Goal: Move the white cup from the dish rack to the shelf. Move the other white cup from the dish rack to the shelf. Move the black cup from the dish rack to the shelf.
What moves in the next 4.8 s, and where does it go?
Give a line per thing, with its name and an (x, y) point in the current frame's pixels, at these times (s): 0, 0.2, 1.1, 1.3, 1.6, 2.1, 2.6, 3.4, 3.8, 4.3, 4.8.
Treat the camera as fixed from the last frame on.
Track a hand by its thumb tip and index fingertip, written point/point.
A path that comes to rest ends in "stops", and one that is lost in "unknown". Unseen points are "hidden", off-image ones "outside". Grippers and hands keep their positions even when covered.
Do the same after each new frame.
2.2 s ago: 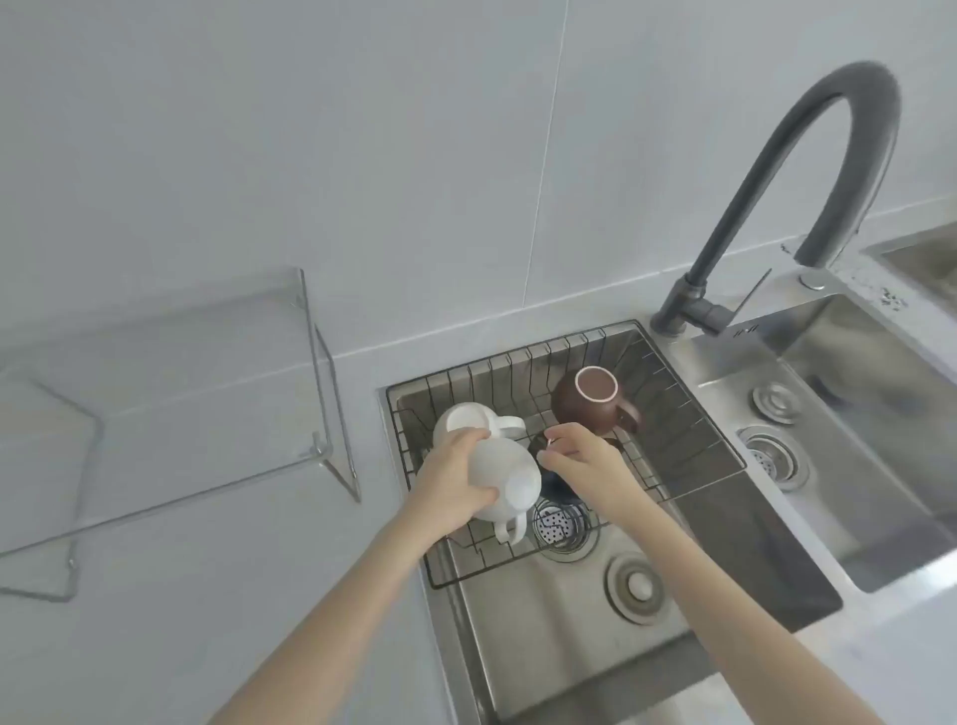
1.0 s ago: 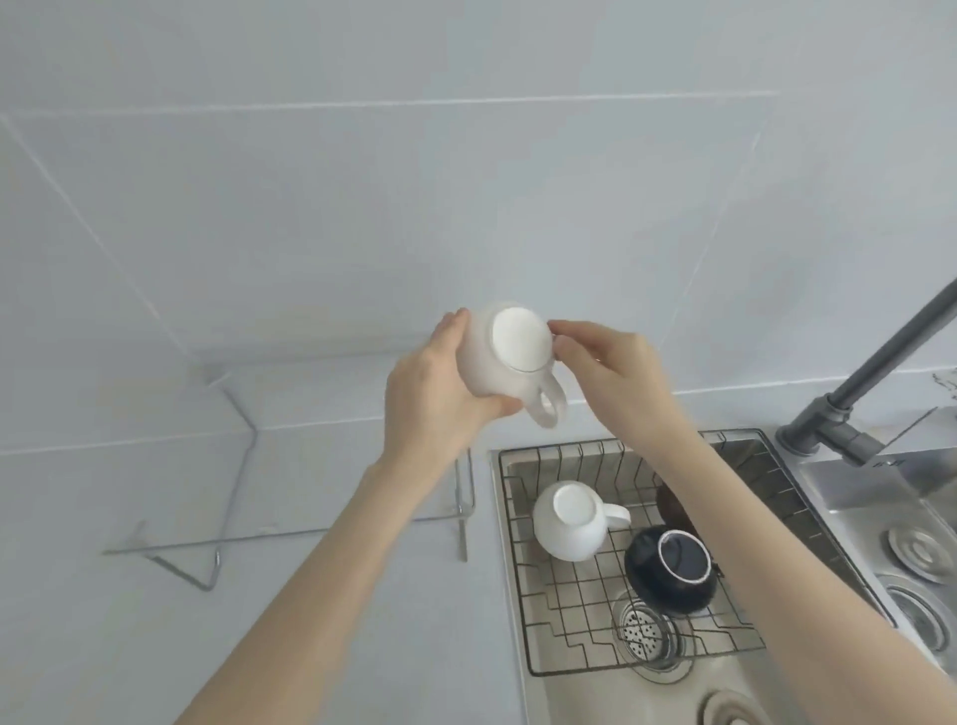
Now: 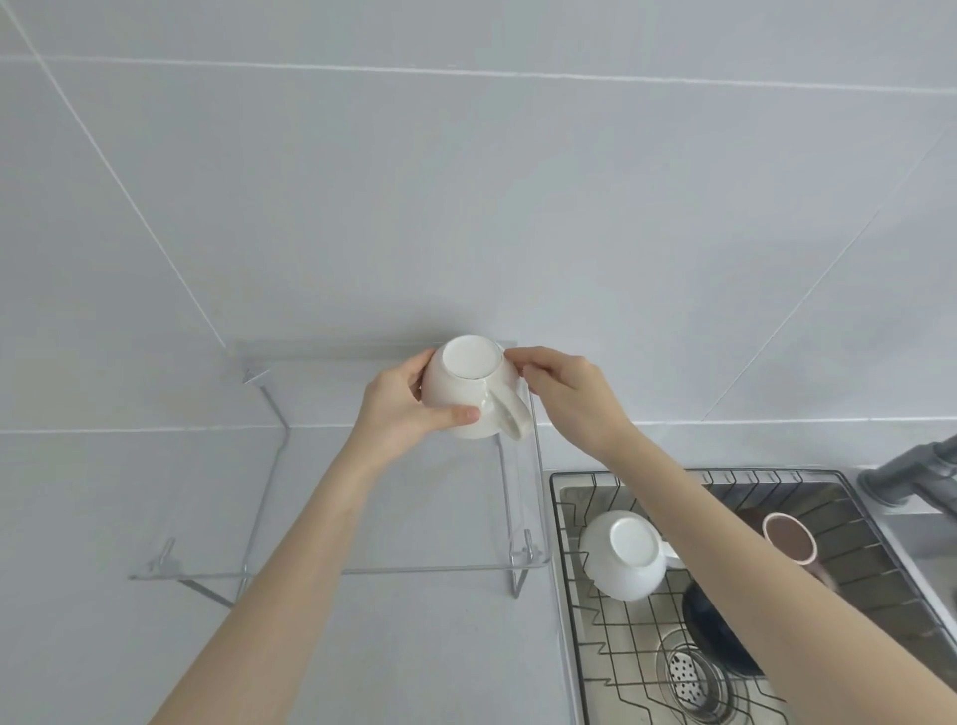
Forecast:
white ceramic cup: (624, 555) (624, 555) (636, 548) (634, 548) (658, 539) (608, 466) (451, 492) (462, 486) (452, 493) stops
black ceramic cup: (718, 628) (718, 628) (718, 628) (718, 628) (718, 628) (718, 628) (718, 628) (718, 628) (718, 628) (741, 619) (738, 598)
left hand: (489, 418)/(471, 351) (501, 420)/(456, 329) (662, 585)/(611, 505) (655, 585)/(611, 506) (692, 576)/(648, 499) (671, 532)/(581, 415) (484, 528)/(406, 435) (511, 516)/(430, 422) (759, 639)/(712, 544) (788, 677)/(743, 591) (792, 652)/(736, 558)
right hand: (534, 366)/(501, 354) (552, 369)/(527, 349) (693, 567)/(674, 542) (682, 560)/(673, 553) (709, 543)/(700, 537) (680, 469)/(670, 441) (508, 473)/(503, 442) (552, 456)/(535, 427) (801, 550)/(778, 536) (802, 639)/(783, 603) (807, 609)/(786, 591)

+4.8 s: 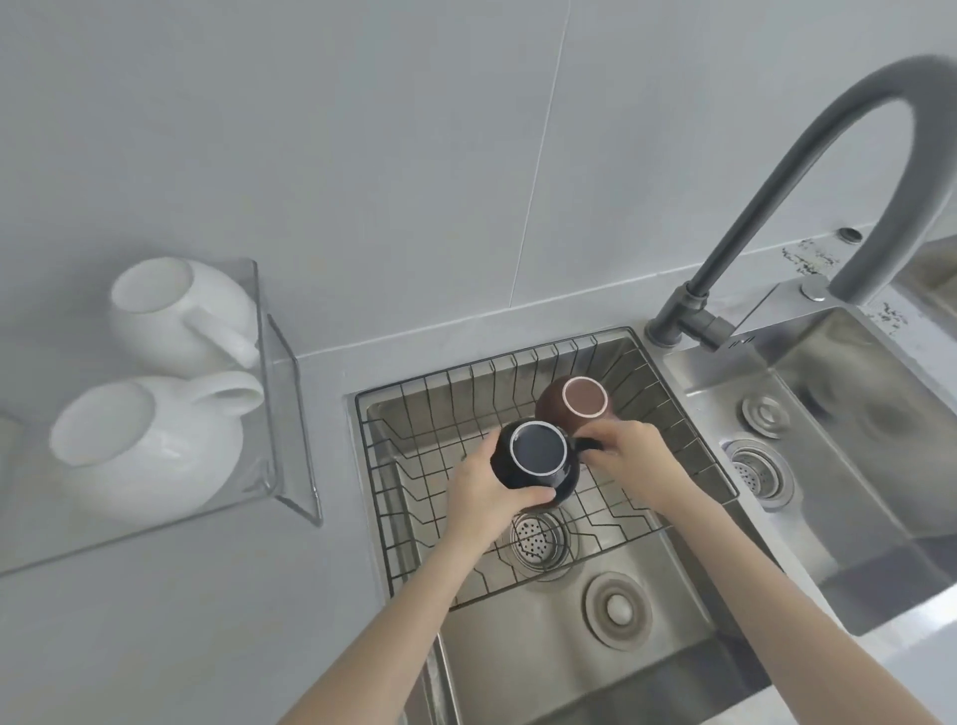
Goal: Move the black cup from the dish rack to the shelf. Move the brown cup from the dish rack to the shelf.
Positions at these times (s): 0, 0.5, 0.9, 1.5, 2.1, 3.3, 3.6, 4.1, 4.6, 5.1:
black ceramic cup: (535, 462) (288, 415) outside outside outside outside stops
brown ceramic cup: (576, 408) (576, 408) (576, 408) (576, 408) (576, 408) (576, 408) (573, 412) (577, 413) (550, 350) (95, 334)
left hand: (560, 496)/(521, 429) (234, 504)/(210, 384) outside outside outside (534, 429)/(517, 375) (572, 436)/(550, 376) (591, 447)/(566, 379) (561, 381)/(533, 289) (33, 448)/outside
right hand: (584, 455)/(570, 444) (357, 407)/(326, 396) outside outside outside (626, 407)/(623, 389) (609, 422)/(618, 401) (609, 433)/(612, 421) (595, 366)/(597, 353) (98, 394)/(86, 383)

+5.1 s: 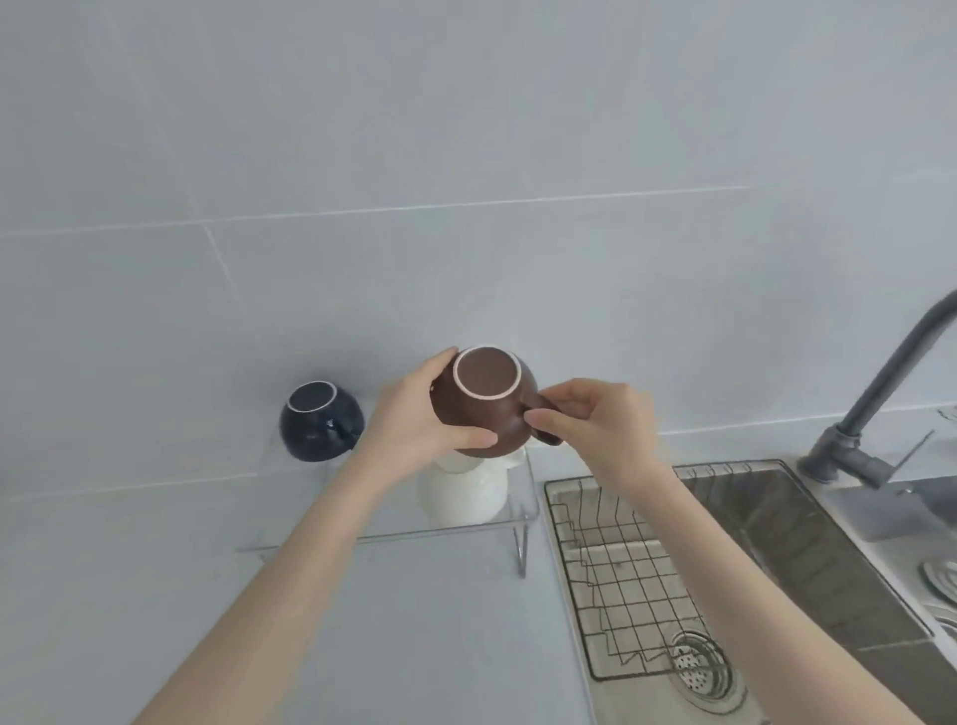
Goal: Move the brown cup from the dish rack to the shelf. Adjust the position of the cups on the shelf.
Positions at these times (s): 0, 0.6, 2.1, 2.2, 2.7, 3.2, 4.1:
brown ceramic cup: (484, 399) (312, 478) (296, 494) stops
left hand: (496, 441)/(470, 348) (298, 523)/(287, 439) (246, 492)/(262, 465) (247, 495)/(260, 467) (249, 386)/(282, 394) (258, 392)/(296, 393) (284, 380)/(313, 385)
right hand: (529, 419)/(529, 412) (325, 490)/(324, 486) (358, 475)/(330, 481) (361, 475)/(340, 475) (360, 429)/(350, 431) (369, 408)/(358, 413) (401, 371)/(408, 368)

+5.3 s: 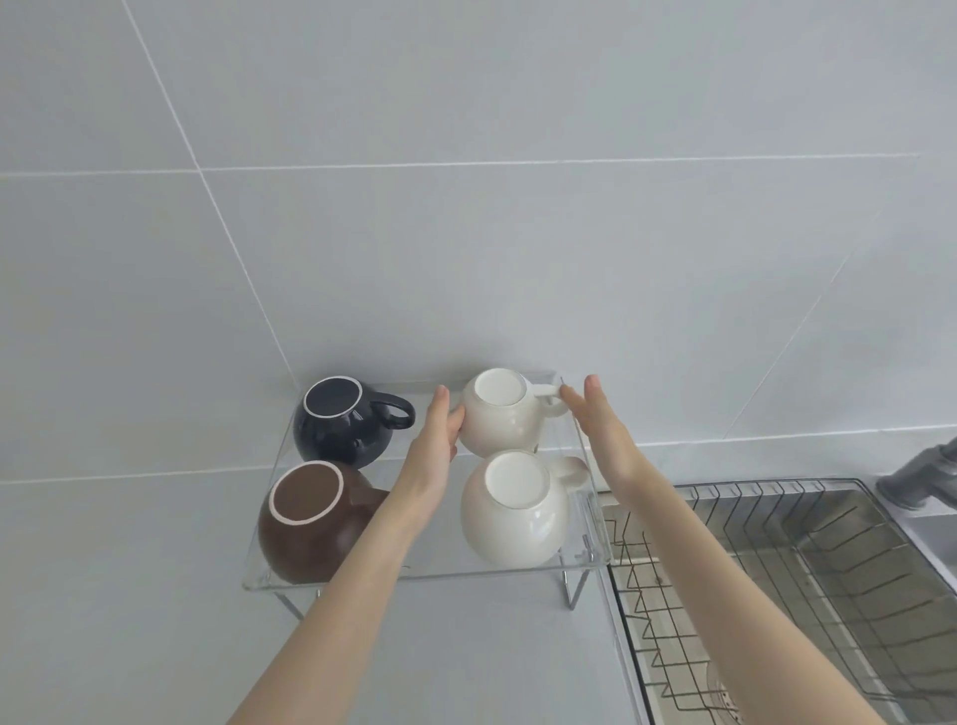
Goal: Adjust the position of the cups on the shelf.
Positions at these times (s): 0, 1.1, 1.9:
left hand: (444, 390)/(475, 395) (463, 497)/(484, 478) (484, 489)/(503, 503)
right hand: (590, 377)/(560, 385) (625, 473)/(581, 453) (597, 509)/(583, 477)

